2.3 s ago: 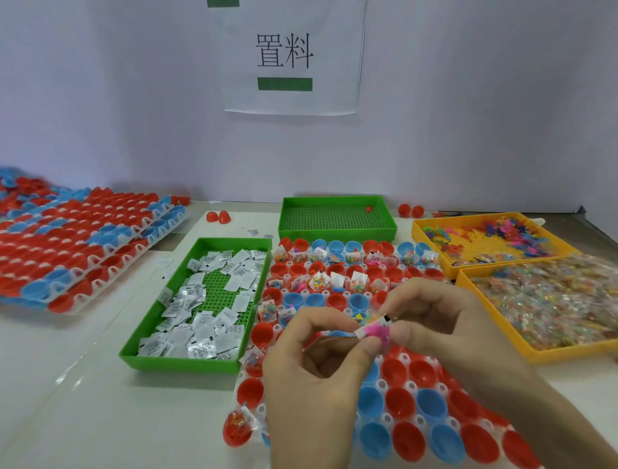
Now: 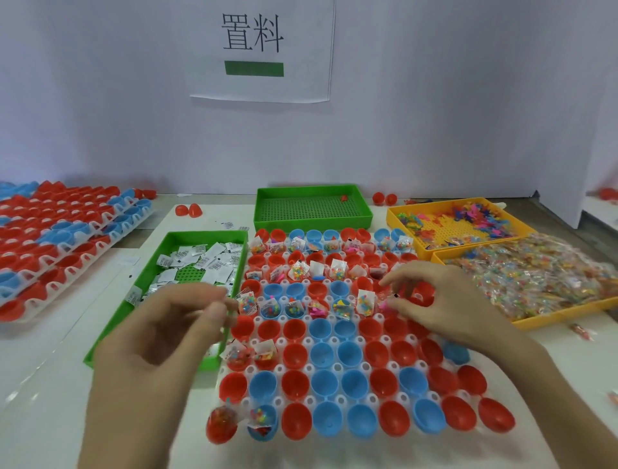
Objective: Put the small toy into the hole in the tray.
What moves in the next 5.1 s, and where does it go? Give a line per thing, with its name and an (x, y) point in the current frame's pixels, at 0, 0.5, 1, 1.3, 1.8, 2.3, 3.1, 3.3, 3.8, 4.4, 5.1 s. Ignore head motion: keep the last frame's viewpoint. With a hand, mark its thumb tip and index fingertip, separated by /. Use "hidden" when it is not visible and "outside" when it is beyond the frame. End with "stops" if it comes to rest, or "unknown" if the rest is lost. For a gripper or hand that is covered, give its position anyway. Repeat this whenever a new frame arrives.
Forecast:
small white printed sachet: hidden hidden hidden hidden hidden hidden (187, 309) (161, 299) (346, 301) (358, 316) (348, 319)
clear packet of colorful pieces: hidden hidden hidden hidden hidden (464, 266) (399, 266) (400, 266) (385, 279) (369, 322) (345, 317)
left hand: (236, 298)/(236, 294) (206, 307)/(207, 298) (204, 305)/(204, 299) (204, 305)/(204, 298) (189, 307)/(201, 297) (221, 310)/(216, 296) (220, 314)/(213, 317) (191, 285)/(190, 281) (346, 317)/(349, 306) (358, 327)/(363, 300) (350, 328)/(354, 318)
right hand: (385, 306)/(380, 289) (466, 271)/(470, 271) (364, 296)/(355, 284) (354, 298)/(348, 294) (422, 241)/(416, 237) (465, 258)/(469, 258) (401, 264)/(405, 264) (402, 263)/(404, 263) (392, 289)/(387, 276) (363, 316)/(361, 304) (368, 277)/(359, 270)

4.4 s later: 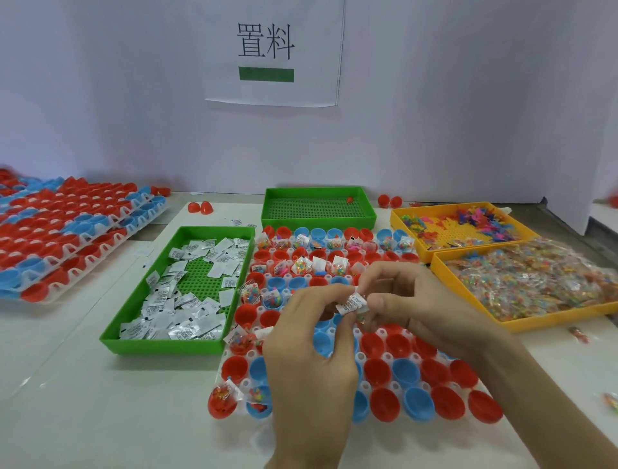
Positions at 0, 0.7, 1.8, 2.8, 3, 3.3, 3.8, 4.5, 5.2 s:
small white printed sachet: (352, 304) (342, 305) (314, 301) (292, 299) (296, 299) (290, 300) (300, 303) hidden hidden
clear packet of colorful pieces: (362, 309) (339, 303) (311, 297) (292, 295) (295, 293) (289, 296) (300, 299) hidden hidden
small orange toy figure: hidden hidden (429, 216) (320, 291) (319, 293) (311, 294) (323, 298) (409, 288) (407, 300)
left hand: (353, 315)/(356, 288) (345, 315)/(347, 304) (320, 315)/(319, 302) (314, 325)/(314, 306) (321, 331)/(317, 292) (330, 320)/(309, 309) (339, 327)/(313, 300) (302, 314)/(299, 287) (313, 314)/(311, 311)
right hand: (357, 304)/(357, 294) (365, 270)/(356, 264) (428, 204)/(430, 208) (317, 282)/(311, 278) (319, 282)/(315, 280) (330, 278)/(326, 269) (393, 219)/(378, 216) (403, 280)/(406, 280) (398, 299)/(404, 298)

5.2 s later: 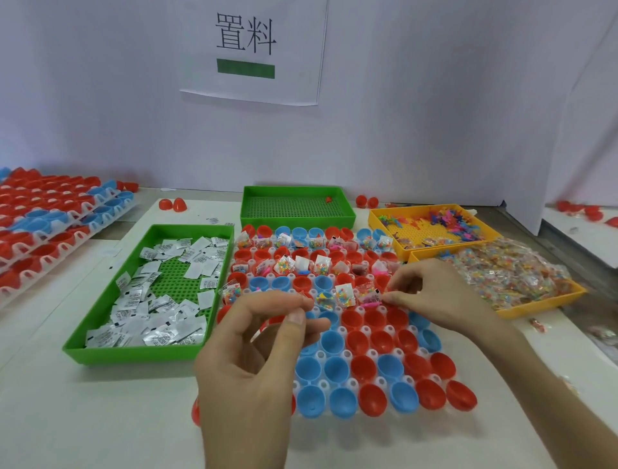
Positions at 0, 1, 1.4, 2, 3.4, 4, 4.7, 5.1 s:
small white square sachet: hidden (185, 306) (178, 302) (269, 265) (338, 310) (334, 315) (344, 316) (352, 312)
clear packet of colorful pieces: hidden hidden (469, 239) (352, 263) (331, 313) (327, 317) (338, 317) (343, 313)
small flat wrapped toy: hidden hidden hidden hidden (399, 233) (399, 219) (346, 335) (352, 333)
left hand: (309, 313)/(307, 311) (200, 310)/(199, 287) (191, 297)/(193, 297) (260, 269)/(258, 274) (333, 319)/(332, 292) (331, 321)/(331, 298) (355, 324)/(337, 316) (352, 326)/(344, 320)
right hand: (379, 297)/(385, 296) (450, 276)/(454, 276) (460, 239)/(458, 259) (353, 266)/(356, 260) (392, 234)/(393, 232) (397, 215)/(404, 211) (348, 309)/(345, 289) (358, 304)/(345, 290)

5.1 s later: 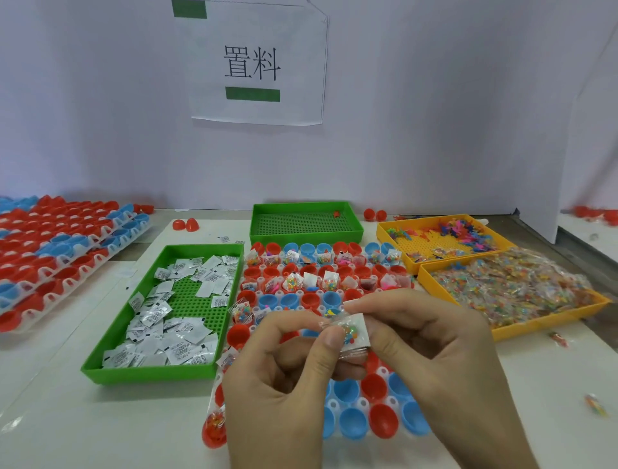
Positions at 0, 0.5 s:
small white square sachet: (353, 332) (356, 316)
clear packet of colorful pieces: (345, 333) (350, 319)
small flat wrapped toy: (354, 353) (360, 340)
left hand: (354, 347)/(346, 340) (372, 331)/(356, 310)

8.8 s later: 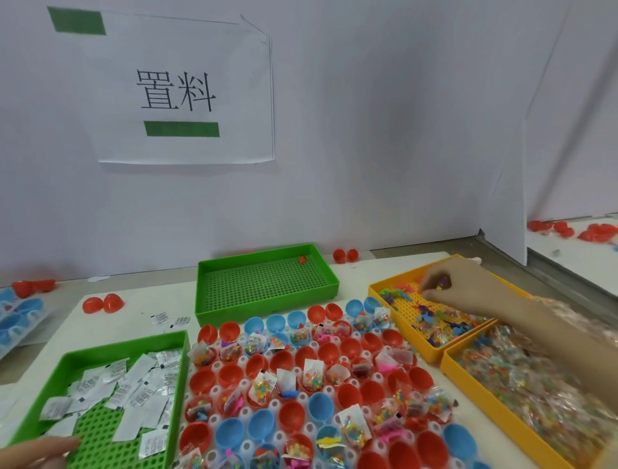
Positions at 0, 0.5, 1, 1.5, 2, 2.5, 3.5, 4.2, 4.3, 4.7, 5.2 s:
small red toy figure: (302, 259) (304, 254) (310, 261) (430, 284) (379, 357) (394, 433) (389, 395) (356, 439) (353, 445) (331, 452) outside
small white sachet: hidden hidden hidden outside outside outside (414, 461) outside outside outside outside

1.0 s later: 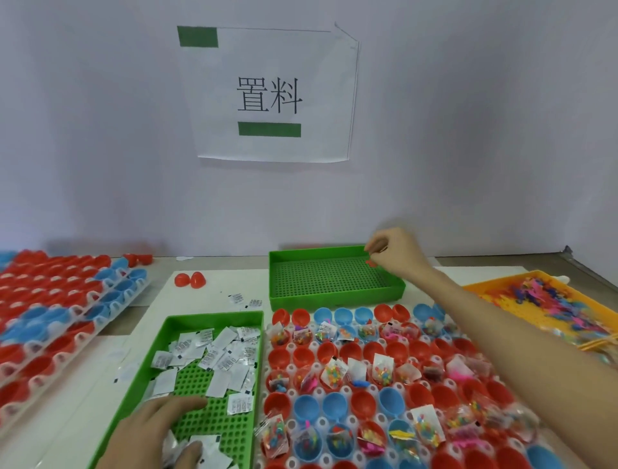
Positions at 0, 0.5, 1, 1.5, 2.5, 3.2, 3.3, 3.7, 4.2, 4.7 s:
small red toy figure: (372, 261) (512, 297) (458, 362) (490, 433) (475, 399) (438, 435) (437, 440) (415, 441) (407, 454) (412, 449)
small white sachet: hidden (163, 432) (352, 451) outside (520, 461) outside outside outside outside outside
clear packet of colorful pieces: hidden hidden hidden hidden hidden hidden hidden hidden (572, 390) (595, 360)
left hand: (209, 422)/(206, 369) (185, 428)/(203, 398) (330, 435)/(310, 459) outside (260, 450)/(247, 417) outside outside outside/(407, 434) outside outside
right hand: (377, 261)/(368, 254) (524, 300)/(523, 287) (494, 390)/(489, 370) outside (527, 433)/(552, 430) outside outside (551, 380)/(538, 365) (570, 388)/(579, 392) (593, 356)/(609, 355)

